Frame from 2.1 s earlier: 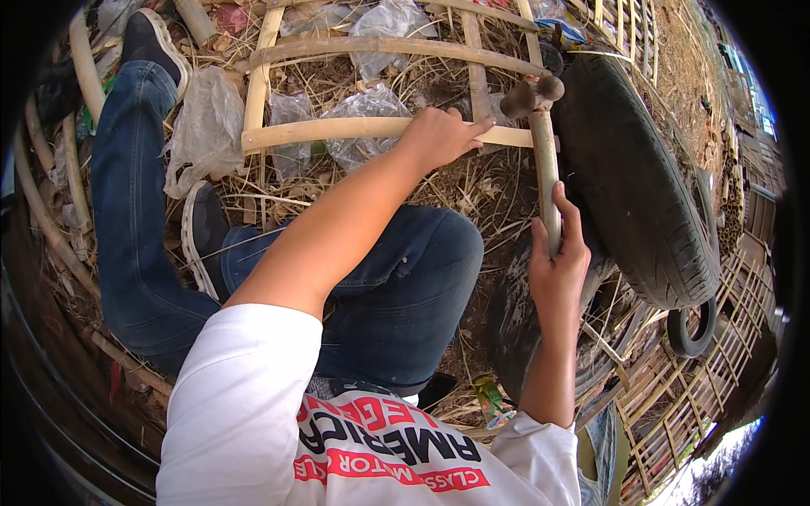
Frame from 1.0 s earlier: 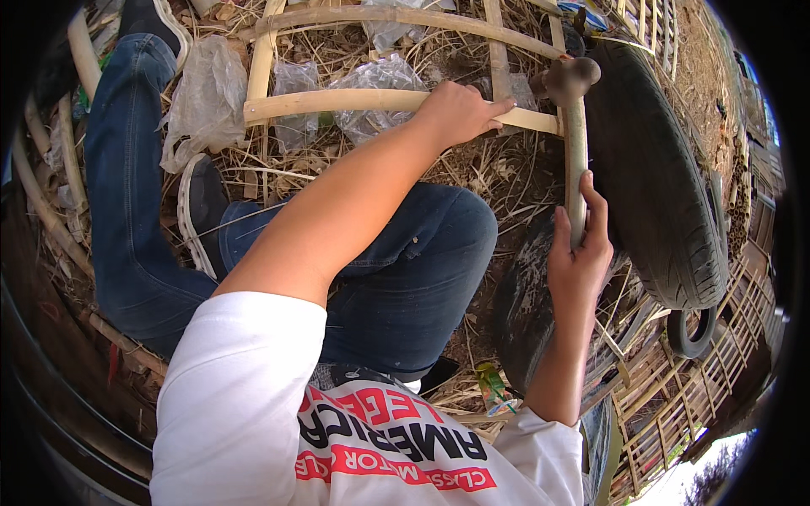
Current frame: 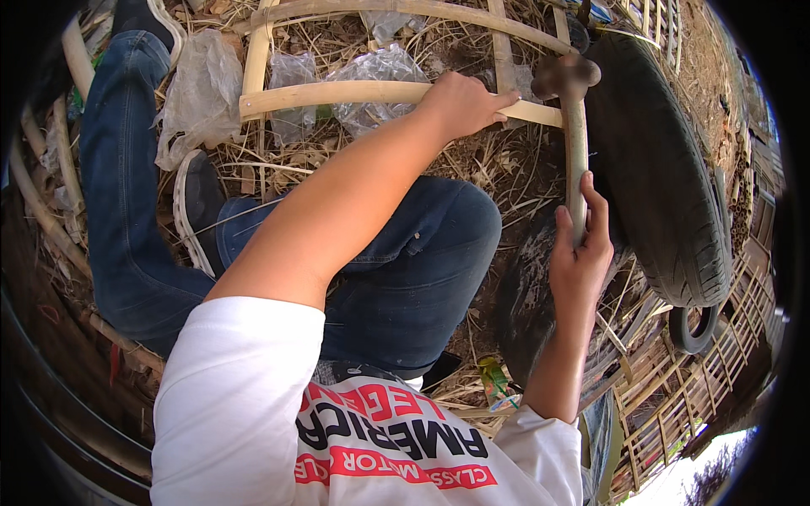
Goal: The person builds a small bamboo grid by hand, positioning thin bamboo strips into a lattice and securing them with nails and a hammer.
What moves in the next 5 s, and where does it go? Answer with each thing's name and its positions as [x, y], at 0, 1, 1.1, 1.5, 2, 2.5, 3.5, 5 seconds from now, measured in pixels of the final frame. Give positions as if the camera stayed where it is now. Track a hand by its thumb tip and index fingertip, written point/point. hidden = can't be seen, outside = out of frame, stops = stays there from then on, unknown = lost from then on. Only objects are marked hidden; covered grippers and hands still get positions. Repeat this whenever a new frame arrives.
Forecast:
hammer with wooden handle: [576, 139] [582, 134] [552, 135] [584, 135] [578, 148] [564, 142] stops
left hand: [500, 120]/[511, 99] [506, 119]/[519, 97] [497, 126]/[508, 103] [501, 124]/[513, 101] [501, 128]/[503, 74] [460, 101]/[465, 86] [459, 96]/[461, 86] [470, 99]/[471, 89]
right hand: [565, 209]/[583, 177] [566, 207]/[588, 175] [555, 202]/[565, 168] [571, 203]/[592, 173] [568, 197]/[572, 193] [564, 189]/[576, 177] [565, 188]/[579, 165] [564, 187]/[577, 163]

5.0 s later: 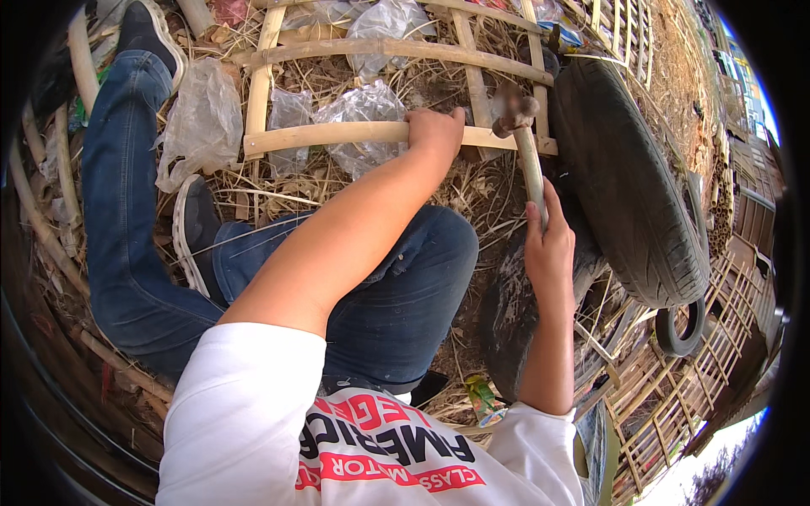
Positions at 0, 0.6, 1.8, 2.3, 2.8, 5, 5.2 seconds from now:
hammer with wooden handle: [529, 162] [519, 162] [528, 163] [571, 160] [505, 246] hidden hidden
bamboo lattice frame: [399, 51] [395, 50] [398, 66] [396, 71] [415, 37] [401, 38] [404, 36]
left hand: [447, 128]/[448, 118] [445, 126]/[444, 116] [448, 128]/[449, 116] [444, 125]/[444, 114] [439, 121]/[442, 108] [441, 116]/[416, 91] [441, 119]/[416, 87]
right hand: [535, 205]/[546, 182] [522, 202]/[536, 172] [532, 203]/[544, 173] [564, 209]/[576, 178] [506, 283]/[521, 262] [487, 174]/[474, 176] [488, 176]/[479, 178]

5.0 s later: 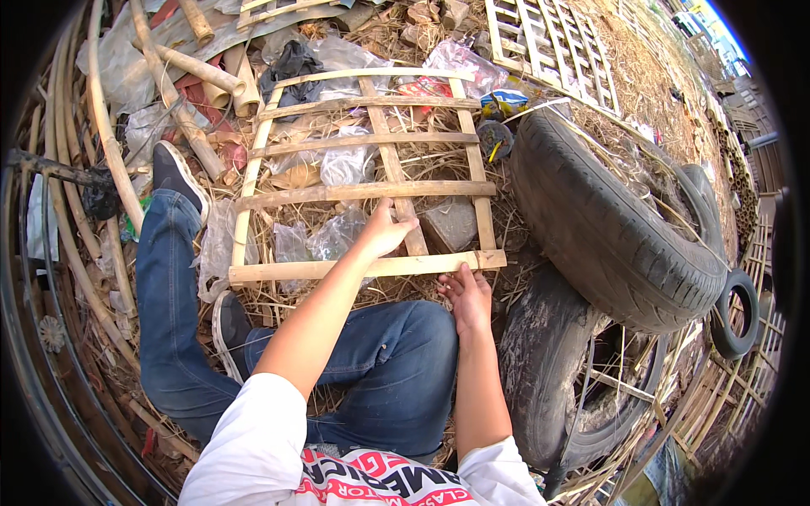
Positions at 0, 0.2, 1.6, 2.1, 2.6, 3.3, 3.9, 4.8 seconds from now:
bamboo lattice frame: [367, 162] [368, 160] [366, 160] [367, 151] outside hidden hidden [327, 164]
left hand: [416, 221]/[395, 203] [416, 224]/[394, 199] [405, 226]/[390, 224] [369, 263]/[334, 245] unknown
right hand: [464, 262]/[456, 266] [465, 263]/[459, 267] [455, 266]/[448, 273] [441, 280]/[445, 253] [447, 243]/[454, 210] [566, 136]/[548, 83] unknown

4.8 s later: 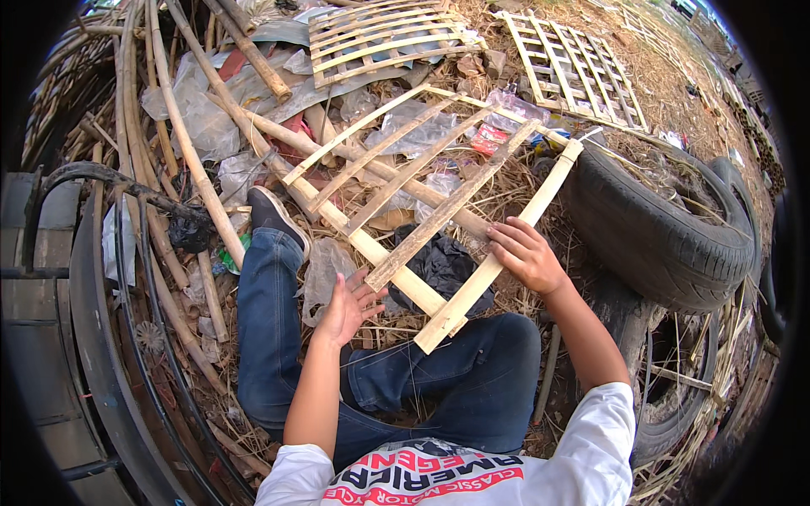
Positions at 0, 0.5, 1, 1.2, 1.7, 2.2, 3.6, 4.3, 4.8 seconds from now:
bamboo lattice frame: [430, 202] [443, 220] [433, 190] [440, 189] [440, 194] [440, 194] [441, 203] [444, 201] [439, 196]
black plastic bag: [439, 268] [439, 268] [439, 268] [439, 268] [450, 297] [164, 211] [330, 213] stops
left hand: [338, 272]/[367, 271] [393, 266]/[397, 267] [390, 229]/[391, 227] [410, 235]/[411, 233] [439, 311]/[422, 276] [159, 235]/[152, 224] [486, 244]/[497, 223] [484, 242]/[494, 221] [492, 244]/[499, 213]
right hand: [502, 257]/[497, 246] [525, 264]/[522, 257] [501, 230]/[494, 220] [518, 228]/[512, 220] [520, 275]/[539, 229] [521, 270]/[539, 230] [522, 284]/[535, 229] stops

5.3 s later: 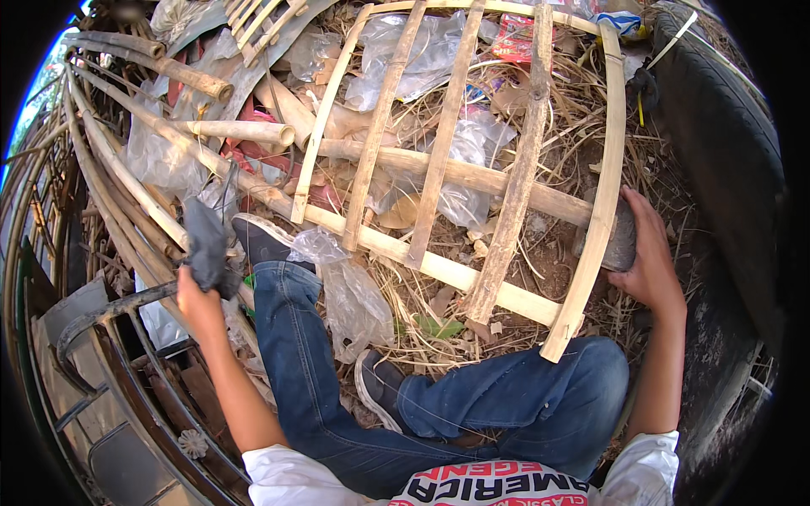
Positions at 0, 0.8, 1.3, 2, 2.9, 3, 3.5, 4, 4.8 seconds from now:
bamboo lattice frame: [462, 164] [460, 164] [474, 165] [487, 168] [473, 173] [473, 173] [471, 175] [448, 167] [447, 164]
gray stone block: [613, 238] [617, 234] [613, 236] [612, 241] [613, 242] [613, 243] [613, 237] [617, 233] [623, 224]
left hand: [202, 288]/[185, 265] [441, 202]/[422, 165] [534, 237]/[491, 200] [540, 234]/[542, 175] [550, 218]/[559, 199] [551, 219]/[562, 195] [393, 258]/[358, 230] [463, 279]/[466, 264] [472, 269]/[478, 268]
right hand: [618, 272]/[628, 188] [627, 267]/[642, 211] [603, 268]/[614, 198] [607, 274]/[614, 202] unknown

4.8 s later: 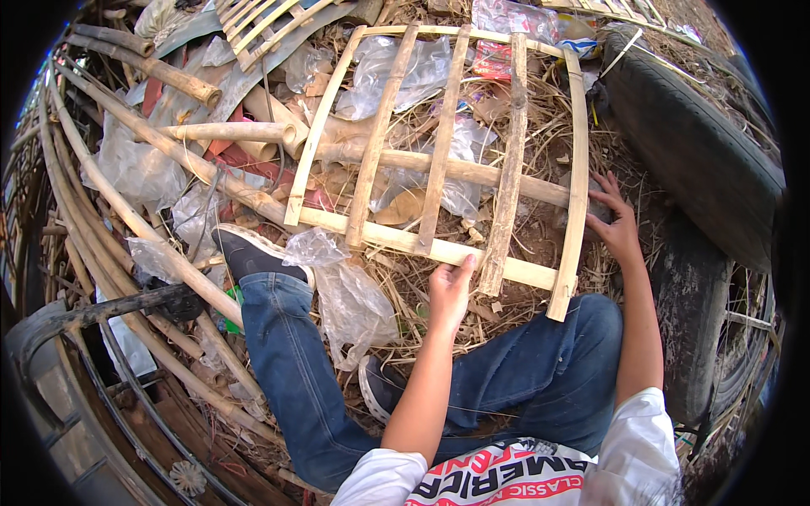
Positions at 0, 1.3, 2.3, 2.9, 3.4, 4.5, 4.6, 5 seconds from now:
bamboo lattice frame: [445, 161] [463, 160] stops
left hand: [470, 256]/[473, 257] [484, 337]/[455, 307] [399, 386]/[359, 372] [401, 391]/[357, 375] [390, 397]/[345, 379] [438, 351]/[400, 323] stops
right hand: [585, 219]/[586, 193] [582, 233]/[591, 197] [632, 332]/[649, 296] [613, 377]/[617, 366] [623, 380]/[627, 369] [624, 372]/[629, 366] [623, 375]/[628, 364] [619, 367]/[621, 360]

